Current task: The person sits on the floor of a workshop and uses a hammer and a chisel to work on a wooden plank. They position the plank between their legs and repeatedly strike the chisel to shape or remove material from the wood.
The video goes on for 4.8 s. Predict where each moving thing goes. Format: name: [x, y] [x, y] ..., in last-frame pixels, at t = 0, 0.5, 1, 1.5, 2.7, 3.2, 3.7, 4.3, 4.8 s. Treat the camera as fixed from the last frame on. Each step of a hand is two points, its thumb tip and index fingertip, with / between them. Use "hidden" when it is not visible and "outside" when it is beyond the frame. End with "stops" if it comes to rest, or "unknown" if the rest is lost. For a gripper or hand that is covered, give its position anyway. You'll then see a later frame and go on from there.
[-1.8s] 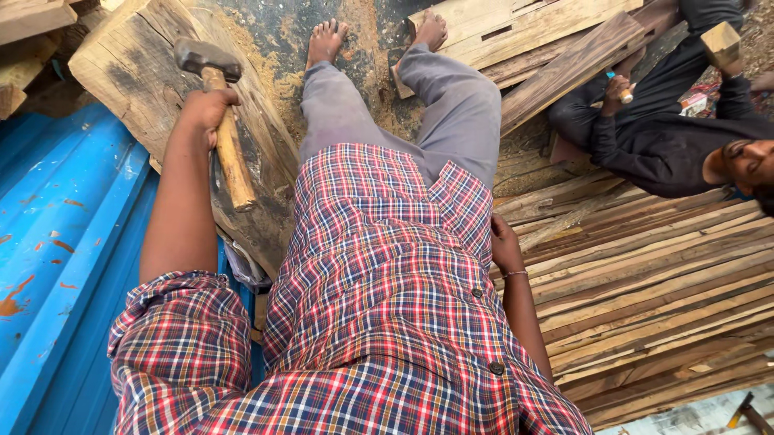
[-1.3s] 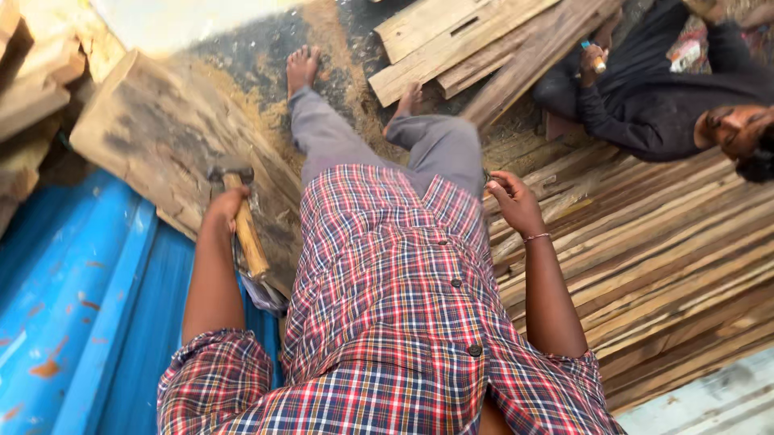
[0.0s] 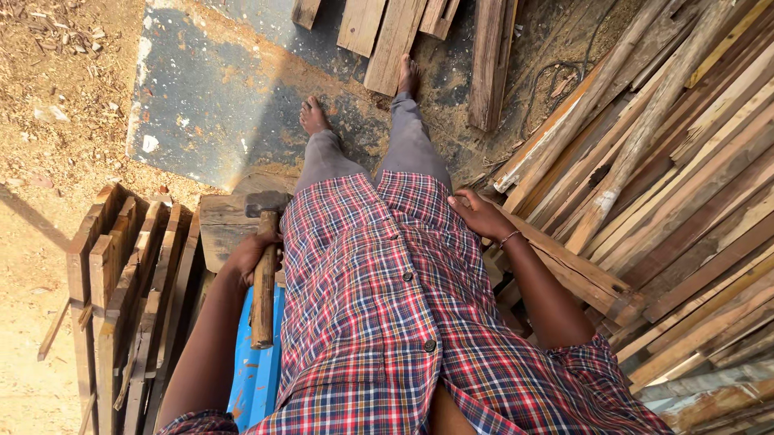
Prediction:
wooden-handled hammer and chisel: [265, 266] [254, 261] [304, 271] [365, 281] [385, 267] [357, 226] [320, 197] [346, 219] [439, 246]
left hand: [281, 236]/[282, 240] [266, 230]/[267, 229] [316, 243]/[310, 241] [372, 267]/[372, 270] [392, 256]/[394, 256] [378, 243]/[369, 229] [333, 216]/[324, 184] [362, 222]/[359, 192] [452, 251]/[448, 238]
right hand: [451, 202]/[459, 194] [449, 235]/[450, 222] [489, 253]/[485, 222] [539, 240]/[528, 237] [560, 183]/[543, 192] [516, 187]/[516, 175] [522, 183]/[505, 180] [531, 197]/[513, 208] [604, 166]/[615, 185]

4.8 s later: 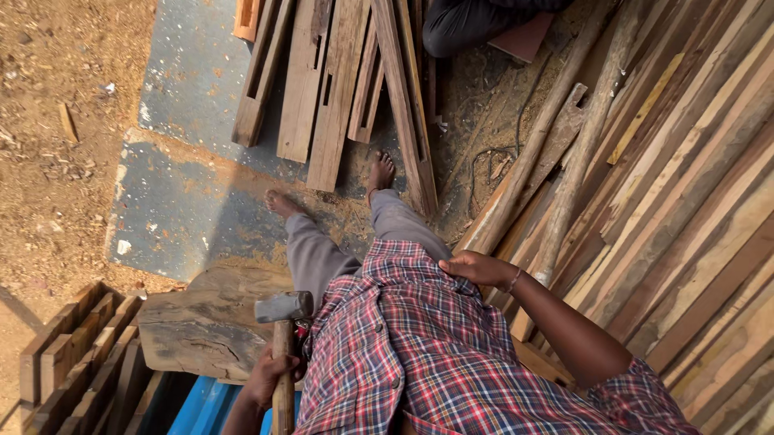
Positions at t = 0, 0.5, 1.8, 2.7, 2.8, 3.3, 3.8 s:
wooden-handled hammer and chisel: [283, 356] [301, 349] [264, 360] [249, 364] [249, 361] [253, 361] [266, 357]
left hand: [295, 361]/[298, 346] [309, 332]/[309, 317] [276, 334]/[282, 318] [261, 342]/[265, 331] [260, 343]/[263, 330] [266, 342]/[271, 326] [278, 335]/[280, 324]
right hand: [439, 265]/[462, 281] [435, 248]/[462, 258] [404, 312]/[438, 313] [391, 368]/[423, 377] [389, 368]/[421, 379] [389, 362]/[425, 371] [409, 357]/[443, 367]

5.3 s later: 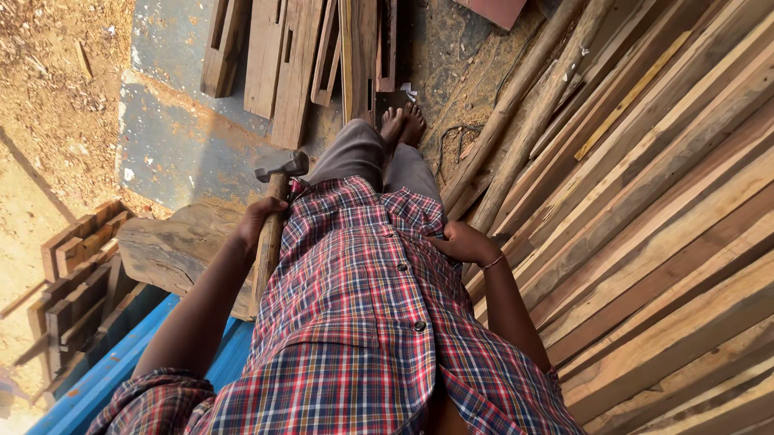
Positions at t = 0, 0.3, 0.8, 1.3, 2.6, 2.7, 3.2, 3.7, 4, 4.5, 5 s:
wooden-handled hammer and chisel: [271, 226] [281, 232] [276, 254] [287, 245] [270, 257] [267, 265] [233, 259] [216, 254] [225, 243] [298, 239] [319, 235]
left hand: [282, 205]/[287, 207] [291, 208]/[295, 207] [284, 224]/[287, 221] [293, 215]/[299, 213] [274, 227]/[281, 222] [271, 230]/[280, 230] [232, 234]/[241, 231] [222, 231]/[228, 230] [232, 216]/[239, 215] [311, 211]/[316, 211] [330, 204]/[336, 192]
right hand: [426, 242]/[456, 250] [434, 233]/[456, 244] [428, 226]/[462, 220] [440, 228]/[469, 230] [427, 234]/[456, 235] [432, 236]/[459, 238] [367, 232]/[399, 232] [323, 243]/[348, 248] [348, 238]/[362, 249] [461, 166]/[495, 154] [481, 134]/[517, 127]

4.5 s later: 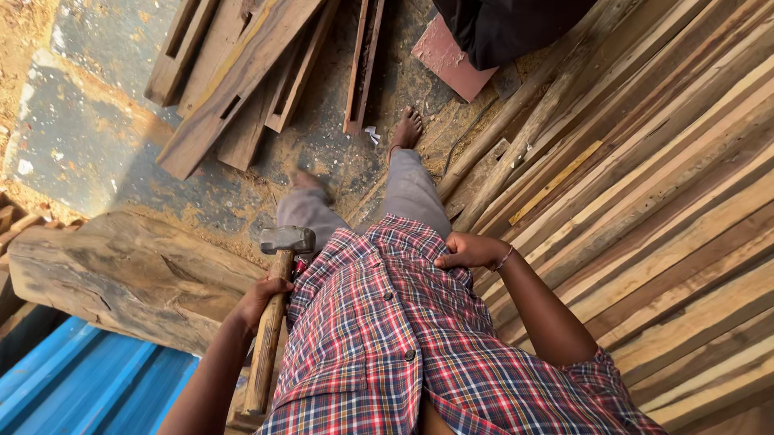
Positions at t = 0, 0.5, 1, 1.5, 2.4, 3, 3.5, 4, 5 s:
wooden-handled hammer and chisel: [273, 311] [299, 313] [267, 318] [318, 307] [388, 145] [391, 117] [390, 139] [400, 194] [445, 214]
reddish-brown beam with long slot: [364, 66] [364, 66] [364, 66] [364, 66] [364, 66] [327, 100] [333, 89] [335, 106] [305, 199]
left hand: [290, 284]/[291, 280] [313, 286]/[316, 267] [285, 290]/[288, 270] [329, 281]/[324, 259] [363, 135]/[345, 117] [322, 126]/[299, 99] [317, 127]/[303, 103] [292, 181]/[276, 156] [246, 306]/[268, 288]
right hand: [437, 268]/[465, 260] [457, 242]/[485, 242] [456, 269]/[446, 274] [428, 226]/[421, 216] [376, 125]/[375, 132] [380, 105]/[376, 109] [380, 124]/[378, 129] [384, 174]/[378, 177] [426, 193]/[416, 198]

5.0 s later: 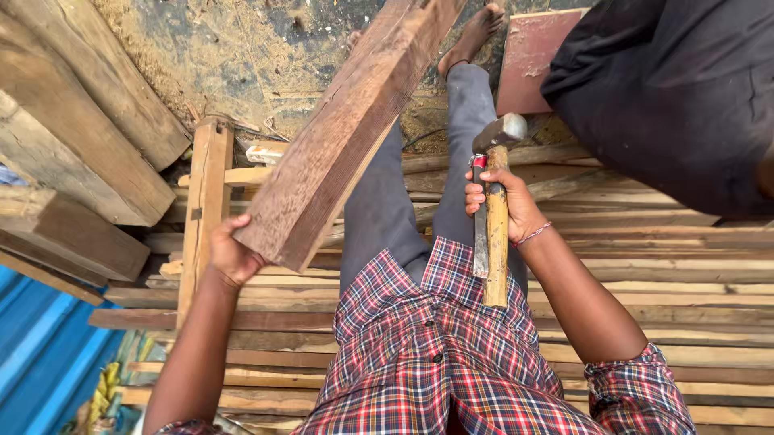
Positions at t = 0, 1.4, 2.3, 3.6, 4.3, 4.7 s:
wooden-handled hammer and chisel: [495, 208] [449, 119] [462, 128] [515, 151] [480, 212] [417, 233]
reddish-brown beam with long slot: [347, 127] [344, 127] [326, 126] [350, 95] [327, 75] [331, 52]
left hand: [245, 218]/[274, 206] [253, 218]/[282, 208] [231, 201]/[253, 191] [228, 207]/[224, 145] [183, 160]/[177, 138] [194, 123]/[189, 112]
right hand: [485, 176]/[470, 176] [438, 125]/[487, 81] [441, 124]/[454, 103] [502, 144]/[509, 136] [474, 207]/[474, 193] [411, 228]/[409, 204]

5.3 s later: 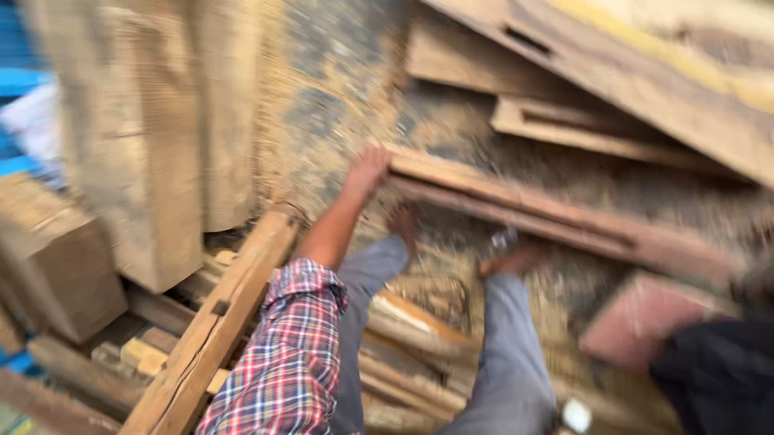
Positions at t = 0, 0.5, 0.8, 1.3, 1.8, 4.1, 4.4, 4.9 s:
wooden-handled hammer and chisel: [571, 421] outside outside outside outside outside outside outside
reddish-brown beam with long slot: [550, 220] [540, 192] stops
mortised plank with yellow streak: [629, 73] [629, 73] [629, 73] [629, 73] [629, 73] [566, 119] [431, 161] [324, 188]
left hand: [381, 166]/[388, 148] [397, 209]/[403, 178] [358, 294]/[360, 257] outside outside [559, 125]/[612, 95] [426, 170]/[489, 176] [317, 203]/[347, 230]
right hand: [529, 404]/[538, 363] outside/[521, 434] outside/[511, 426] outside/[498, 433] outside outside/[564, 418] outside outside/[576, 415]

